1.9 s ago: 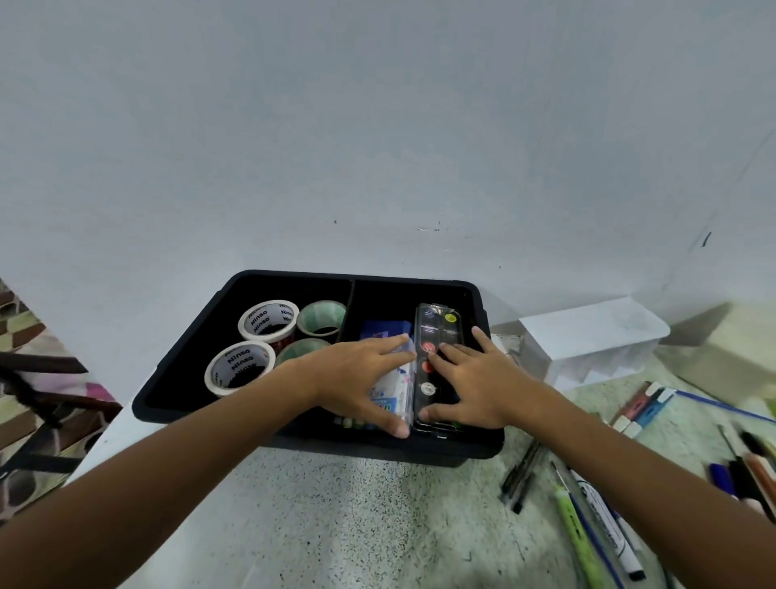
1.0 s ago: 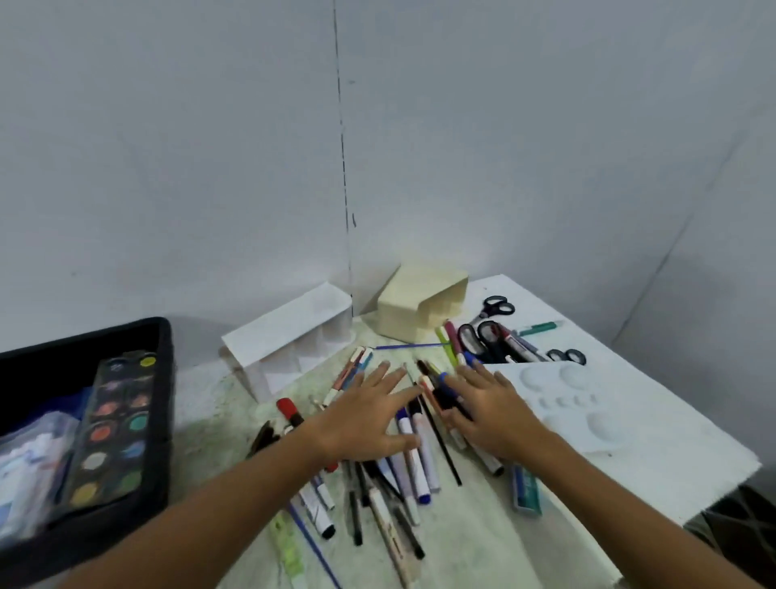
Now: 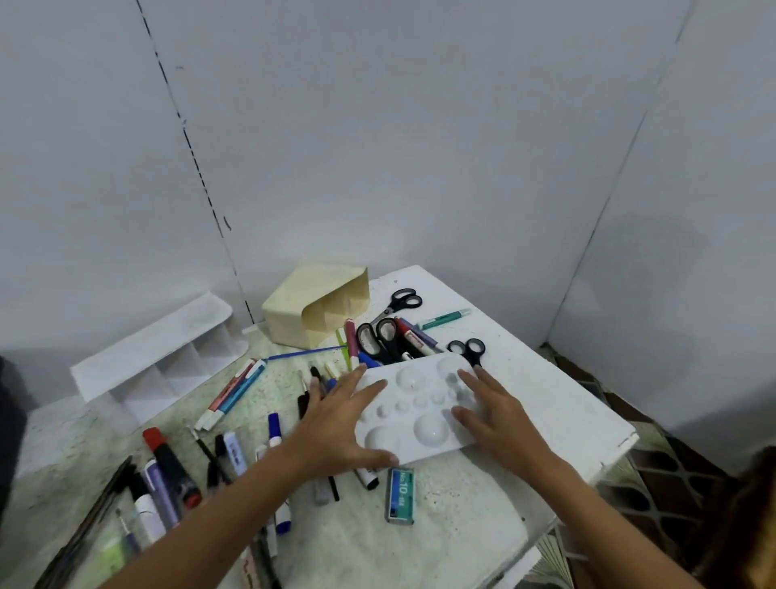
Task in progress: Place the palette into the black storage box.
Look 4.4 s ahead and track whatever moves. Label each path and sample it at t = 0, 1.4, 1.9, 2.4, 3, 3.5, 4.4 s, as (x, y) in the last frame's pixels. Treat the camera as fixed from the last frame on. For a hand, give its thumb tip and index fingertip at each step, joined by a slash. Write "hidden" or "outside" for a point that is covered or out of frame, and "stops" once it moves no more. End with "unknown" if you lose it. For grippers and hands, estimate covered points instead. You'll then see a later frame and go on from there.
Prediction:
white paint palette: (418, 407) (68, 383) outside outside outside outside outside
left hand: (397, 458)/(380, 377) (42, 357)/(8, 307) outside outside outside outside outside
right hand: (452, 408)/(455, 369) (169, 381)/(167, 297) outside outside outside outside outside

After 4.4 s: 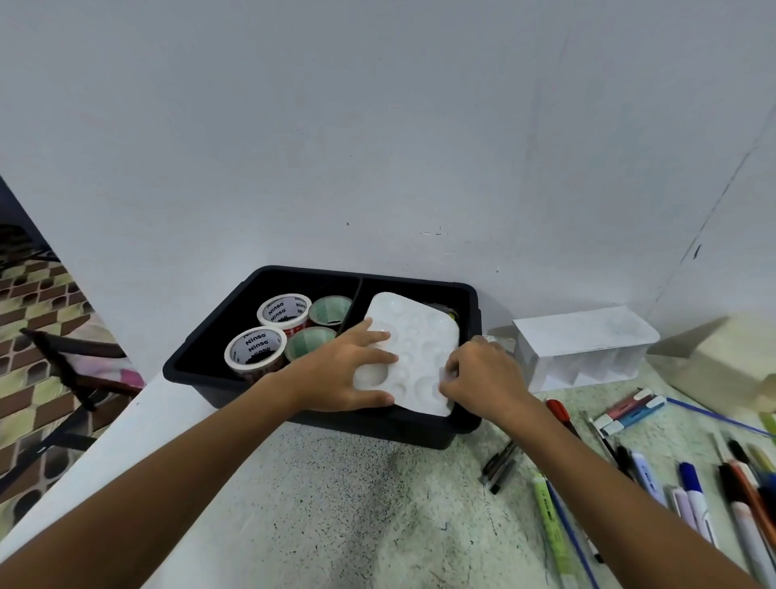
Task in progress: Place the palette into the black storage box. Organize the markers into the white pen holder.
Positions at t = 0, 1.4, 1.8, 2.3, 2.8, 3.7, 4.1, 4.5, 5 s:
white paint palette: (409, 353) (417, 331) (414, 330) (415, 336) (413, 352) (420, 356) (409, 354) stops
left hand: (394, 398)/(398, 354) (409, 372)/(407, 318) (390, 409)/(384, 343) (393, 399)/(383, 358) (401, 422)/(407, 368) (457, 406)/(451, 337) (625, 493)/(600, 422) (613, 496)/(591, 445) (625, 353)/(616, 321)
right hand: (444, 379)/(451, 377) (432, 352)/(437, 342) (419, 411)/(427, 351) (423, 406)/(434, 388) (431, 429)/(438, 416) (471, 422)/(482, 352) (652, 489)/(622, 430) (668, 508)/(623, 451) (679, 421)/(671, 388)

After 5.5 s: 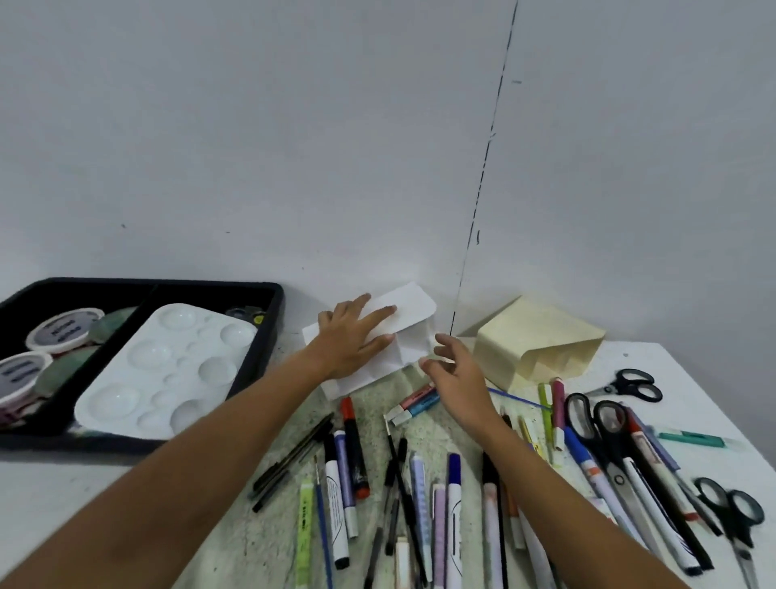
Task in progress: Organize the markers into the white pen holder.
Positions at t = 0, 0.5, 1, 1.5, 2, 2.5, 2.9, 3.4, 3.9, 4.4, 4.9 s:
white pen holder: (372, 339) (369, 337) (368, 323) (362, 314) (360, 320) stops
red and white marker: (410, 401) (410, 401) (410, 401) (410, 401) (410, 401) (410, 401) (410, 401) (410, 401) (410, 401) (401, 407) (413, 381)
left hand: (391, 335)/(392, 305) (382, 330)/(378, 293) (362, 339)/(334, 289) (355, 376)/(334, 288) (362, 406)/(332, 327) (369, 470)/(367, 411) (397, 480)/(398, 426) (369, 477)/(343, 409) (414, 494)/(410, 432) (370, 477)/(360, 455) (416, 409)/(415, 377)
right hand: (422, 359)/(431, 334) (416, 359)/(437, 325) (377, 376)/(400, 295) (386, 357)/(396, 290) (398, 399)/(398, 364) (403, 457)/(400, 402) (419, 482)/(432, 448) (461, 449)/(470, 414) (430, 461)/(428, 433) (432, 396)/(421, 380) (419, 387)/(410, 357)

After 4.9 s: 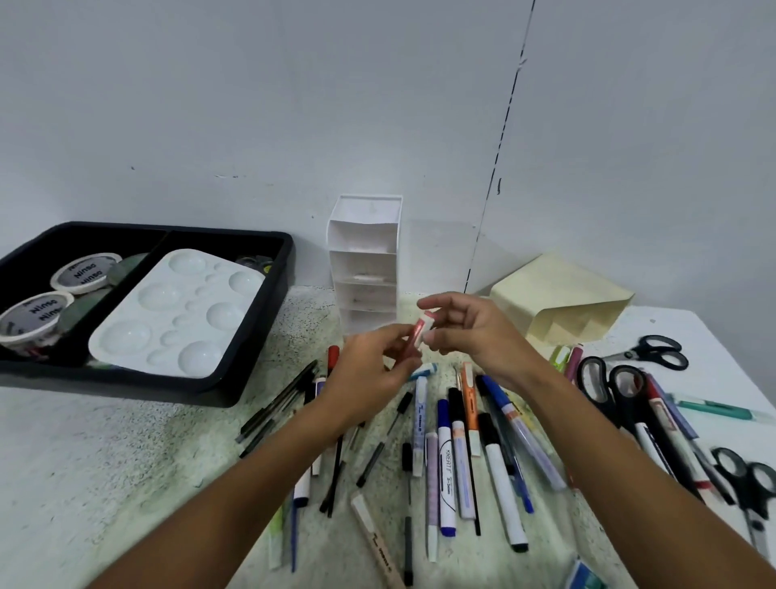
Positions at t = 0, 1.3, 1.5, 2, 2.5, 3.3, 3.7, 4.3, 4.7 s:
red and white marker: (418, 333) (365, 196) (371, 209) stops
teal blue and white marker: (420, 372) (387, 188) (383, 205) (387, 211) stops
pale periwinkle marker: (420, 425) (420, 425) (420, 425) (420, 425) (420, 425) (413, 406) (362, 289) (335, 195) (345, 210)
lilac marker: (432, 493) (432, 493) (432, 493) (432, 493) (432, 493) (459, 479) (413, 273) (347, 177) (355, 205)
left hand: (420, 362)/(422, 329) (372, 212)/(378, 202) (375, 224)/(382, 210) (365, 280)/(370, 251) (390, 446)/(390, 401) (421, 391)/(411, 361) (383, 286)/(372, 240) (346, 215)/(341, 196) (361, 225)/(349, 211)
right hand: (425, 339)/(417, 309) (396, 206)/(387, 189) (390, 219)/(381, 205) (420, 285)/(409, 269) (430, 389)/(429, 377) (427, 430)/(419, 407) (434, 253)/(430, 223) (360, 190)/(351, 186) (360, 214)/(352, 212)

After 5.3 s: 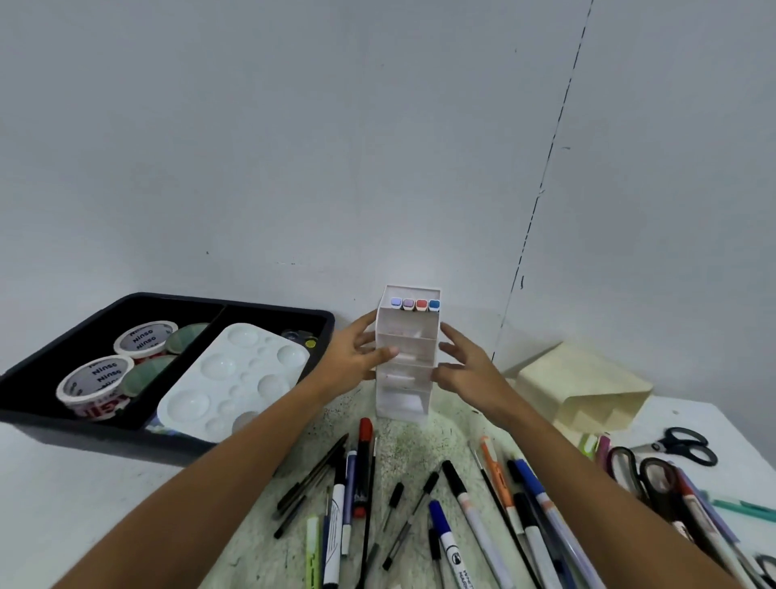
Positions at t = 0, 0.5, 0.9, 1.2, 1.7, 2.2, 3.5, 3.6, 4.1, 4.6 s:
lime green marker: (313, 553) (313, 553) (313, 553) (313, 553) (313, 553) outside (418, 333) stops
purple and white marker: (349, 498) (349, 498) (349, 498) (349, 498) (349, 498) (365, 509) (437, 332) stops
left hand: (395, 349)/(386, 311) (384, 418)/(365, 374) (356, 489)/(345, 441) (319, 564)/(310, 483) (305, 550)/(297, 498) (311, 556)/(306, 505) (420, 340)/(423, 319) (420, 339)/(429, 318) (420, 333)/(426, 321) (407, 385)/(406, 358)
right hand: (427, 375)/(436, 321) (429, 434)/(423, 402) (399, 492)/(402, 470) (344, 564)/(344, 508) (350, 460)/(354, 431) (344, 452)/(341, 443) (439, 338)/(431, 329) (434, 339)/(429, 329) (434, 334)/(428, 328) (430, 391)/(429, 357)

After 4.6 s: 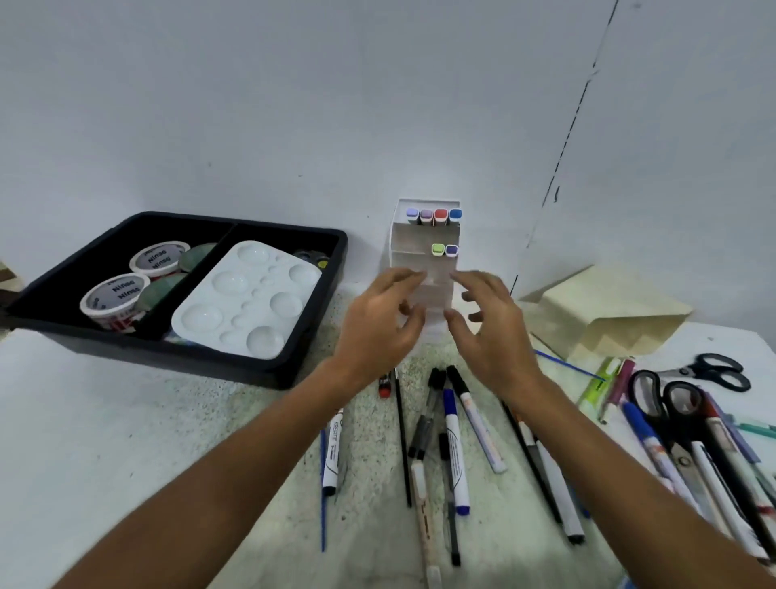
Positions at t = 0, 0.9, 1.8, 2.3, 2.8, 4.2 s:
beige marker: (424, 523) (424, 523) (436, 466) (427, 395) (401, 238) (413, 248)
orange and white marker: (510, 398) (510, 398) (510, 398) (503, 413) (481, 242) (426, 245)
left hand: (423, 302)/(422, 275) (438, 514)/(421, 449) (439, 458)/(430, 408) (422, 369)/(421, 333) (404, 248)/(395, 227) (413, 246)/(411, 234)
right hand: (448, 309)/(447, 274) (491, 427)/(487, 403) (527, 391)/(511, 373) (471, 392)/(472, 366) (477, 255)/(486, 231) (424, 241)/(444, 225)

